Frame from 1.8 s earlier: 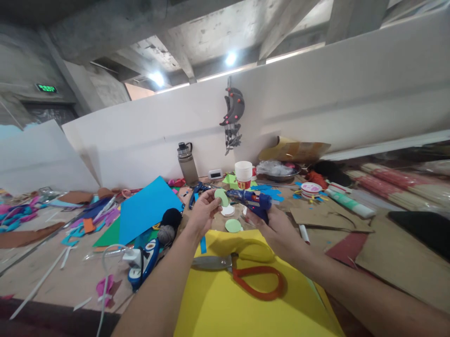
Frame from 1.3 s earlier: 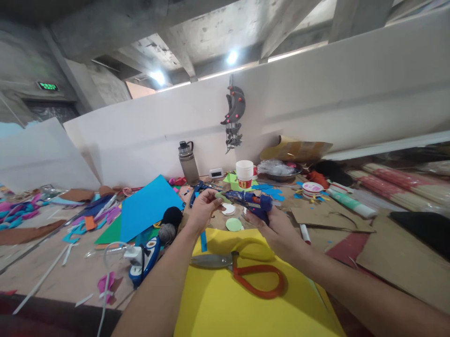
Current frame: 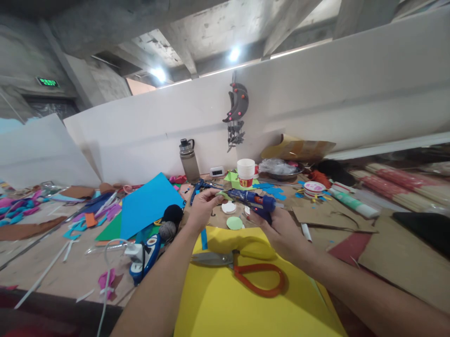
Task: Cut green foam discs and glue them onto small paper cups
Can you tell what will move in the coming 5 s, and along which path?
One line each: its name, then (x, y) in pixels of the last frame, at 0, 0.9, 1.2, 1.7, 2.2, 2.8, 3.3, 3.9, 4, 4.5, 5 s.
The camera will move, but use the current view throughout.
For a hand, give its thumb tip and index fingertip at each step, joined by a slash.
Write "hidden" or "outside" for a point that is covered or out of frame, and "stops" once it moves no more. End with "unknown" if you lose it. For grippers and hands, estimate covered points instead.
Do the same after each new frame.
left hand: (224, 195)/(224, 194) (223, 195)/(223, 193) (221, 194)/(221, 192) (223, 196)/(223, 194) (218, 192)/(218, 189) (219, 192)/(217, 190) (218, 192)/(217, 191) (222, 195)/(221, 194) (220, 194)/(219, 192) (215, 192)/(215, 190) (216, 192)/(215, 189)

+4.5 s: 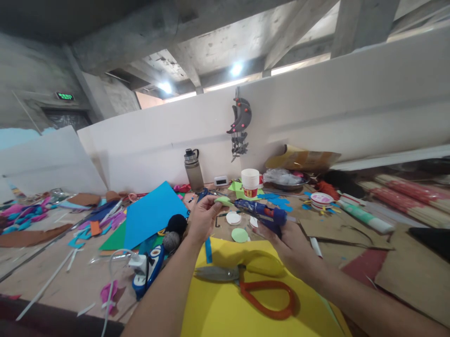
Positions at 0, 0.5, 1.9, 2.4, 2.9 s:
left hand: (221, 202)/(220, 200) (222, 203)/(221, 199) (222, 204)/(220, 201) (223, 206)/(222, 201) (229, 207)/(226, 201)

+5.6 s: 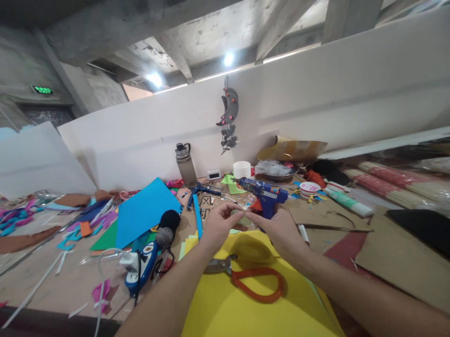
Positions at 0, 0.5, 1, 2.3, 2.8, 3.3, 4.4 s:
left hand: (245, 212)/(243, 212) (238, 206)/(236, 202) (251, 219)/(244, 197) (250, 219)/(244, 193) (248, 219)/(246, 196) (250, 219)/(246, 201) (245, 221)/(247, 206)

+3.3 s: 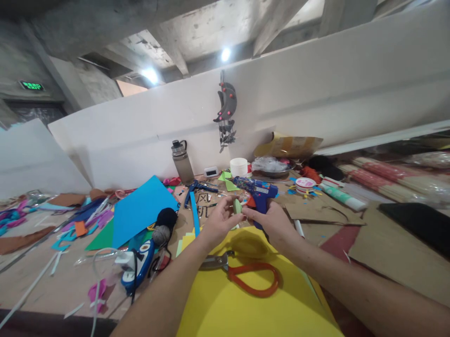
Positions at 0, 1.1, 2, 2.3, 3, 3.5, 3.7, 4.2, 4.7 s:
blue hot glue gun: (259, 190) (256, 193) (252, 199) (251, 199) stops
light green foam disc: (238, 206) (239, 210) (214, 192) (215, 192) (212, 196) (213, 197) (211, 195) (215, 199) (210, 195)
left hand: (246, 215)/(243, 198) (241, 218)/(243, 203) (217, 195)/(217, 186) (220, 195)/(217, 186) (214, 193)/(211, 185) (215, 194)/(212, 188) (212, 193)/(210, 187) (216, 196)/(214, 191) (211, 193)/(208, 189)
right hand: (241, 207)/(245, 199) (242, 211)/(243, 205) (242, 210)/(242, 212) (242, 210)/(239, 206) (244, 210)/(238, 202) (244, 209)/(238, 203) (243, 210)/(238, 201) (243, 210)/(239, 204) (243, 212)/(238, 210)

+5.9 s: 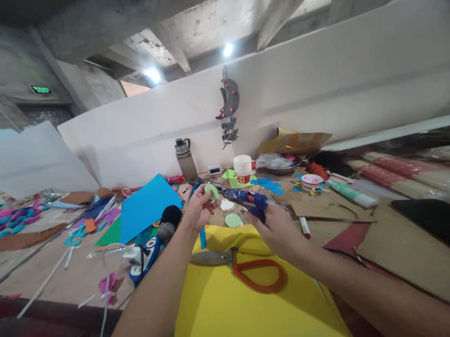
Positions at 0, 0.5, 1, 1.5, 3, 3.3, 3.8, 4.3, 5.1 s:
blue hot glue gun: (252, 200) (264, 186) (266, 185) (260, 190) (266, 186) (264, 186) (260, 189) (257, 191) (253, 197)
light green foam disc: (212, 191) (209, 193) (229, 201) (233, 208) (246, 200) (244, 200) (244, 203) (224, 190) (217, 193)
left hand: (212, 190)/(208, 188) (214, 191)/(207, 188) (239, 204)/(234, 201) (240, 210)/(241, 207) (247, 209)/(239, 196) (241, 203)/(233, 193) (250, 209)/(246, 195) (226, 193)/(225, 188) (217, 190)/(215, 187)
right hand: (246, 209)/(241, 205) (252, 199)/(253, 209) (246, 203)/(252, 201) (242, 205)/(250, 206) (248, 204)/(255, 197) (247, 204)/(252, 198) (245, 207)/(250, 202) (249, 205)/(248, 202) (247, 208)/(245, 205)

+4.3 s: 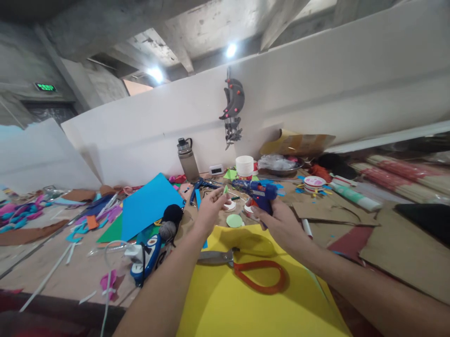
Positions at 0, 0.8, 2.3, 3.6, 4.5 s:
blue hot glue gun: (259, 192) (255, 198) (251, 201) (255, 200) (258, 199)
light green foam disc: (226, 190) (219, 193) (213, 190) (218, 193) (223, 196)
left hand: (228, 193)/(227, 188) (219, 189)/(218, 187) (215, 188)/(210, 185) (220, 192)/(215, 185) (224, 195)/(220, 183)
right hand: (252, 206)/(251, 203) (249, 208)/(247, 206) (247, 212)/(244, 211) (249, 210)/(245, 204) (250, 208)/(244, 202)

